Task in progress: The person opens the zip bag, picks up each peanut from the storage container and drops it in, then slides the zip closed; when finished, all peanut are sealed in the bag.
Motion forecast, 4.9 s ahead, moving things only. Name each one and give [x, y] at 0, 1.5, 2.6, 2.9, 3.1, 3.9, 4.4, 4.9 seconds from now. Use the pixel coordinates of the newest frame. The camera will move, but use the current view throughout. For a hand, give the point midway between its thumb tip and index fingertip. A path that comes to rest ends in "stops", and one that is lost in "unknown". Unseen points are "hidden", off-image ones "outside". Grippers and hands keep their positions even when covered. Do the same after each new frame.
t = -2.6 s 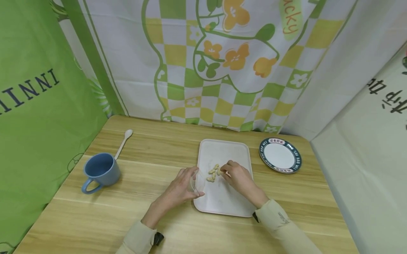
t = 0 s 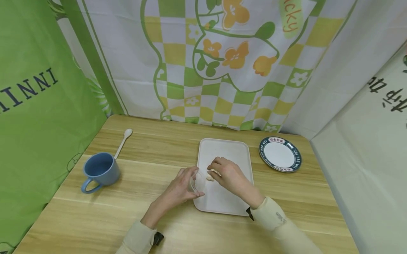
peanut in shell: hidden [221, 172] [225, 170] [222, 168] [219, 169] [206, 175] [202, 181] hidden
right hand: [211, 171] [225, 171] [228, 170] [226, 169] [223, 169] [212, 176] [207, 181] [205, 180]

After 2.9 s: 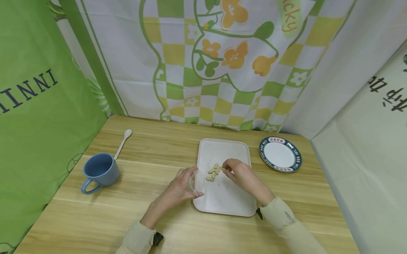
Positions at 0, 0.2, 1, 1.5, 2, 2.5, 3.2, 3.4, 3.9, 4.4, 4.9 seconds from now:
peanut in shell: [221, 168] [218, 169] [206, 176] [201, 181] hidden hidden hidden hidden hidden hidden hidden
right hand: [225, 169] [222, 170] [211, 176] [206, 181] [204, 181] [218, 166] [221, 171] [222, 172] [224, 173] [224, 172] [221, 169]

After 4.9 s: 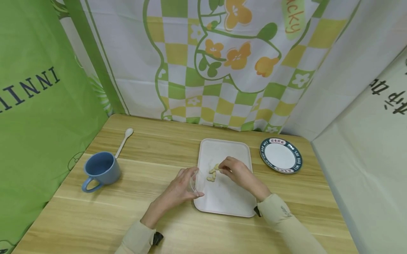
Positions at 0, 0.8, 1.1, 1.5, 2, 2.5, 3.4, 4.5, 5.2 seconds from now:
peanut in shell: [218, 169] [210, 168] [206, 171] [202, 176] [199, 179] hidden hidden hidden hidden
right hand: [222, 169] [216, 170] [212, 173] [209, 177] [205, 180] [210, 174] [219, 165] [224, 166] [220, 164]

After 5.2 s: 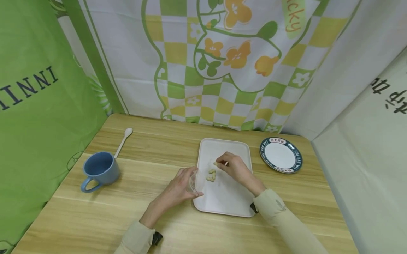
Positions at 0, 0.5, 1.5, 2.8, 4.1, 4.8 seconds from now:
peanut in shell: [216, 164] [209, 166] [197, 180] hidden hidden hidden
right hand: [219, 163] [213, 167] [202, 179] [217, 168] [215, 172] [217, 173]

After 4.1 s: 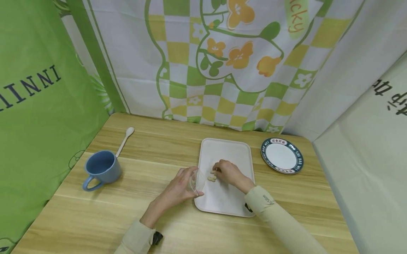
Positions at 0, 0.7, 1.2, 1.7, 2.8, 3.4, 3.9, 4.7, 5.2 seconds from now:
peanut in shell: [213, 172] [215, 173] [216, 170] [213, 170] [205, 176] [201, 181] hidden hidden hidden
right hand: [217, 172] [218, 173] [220, 171] [218, 171] [210, 176] [206, 181] [203, 181] [222, 177] [222, 178]

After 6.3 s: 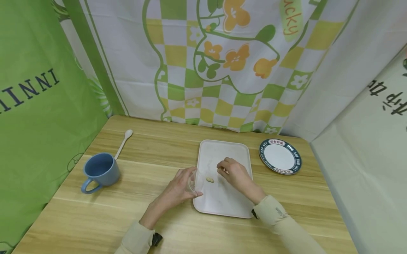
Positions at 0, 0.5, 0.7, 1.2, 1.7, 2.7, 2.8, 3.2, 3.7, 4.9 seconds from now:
peanut in shell: [221, 171] [212, 173] [207, 176] [199, 184] hidden hidden hidden hidden hidden hidden
peanut in shell: [210, 180] [210, 180] [210, 180] [210, 180] [210, 180] [210, 180] [210, 180] [210, 180] [211, 180] [204, 173]
right hand: [221, 169] [213, 171] [209, 175] [201, 183] [211, 170] [214, 179] [213, 179] [214, 180] [216, 179] [209, 173]

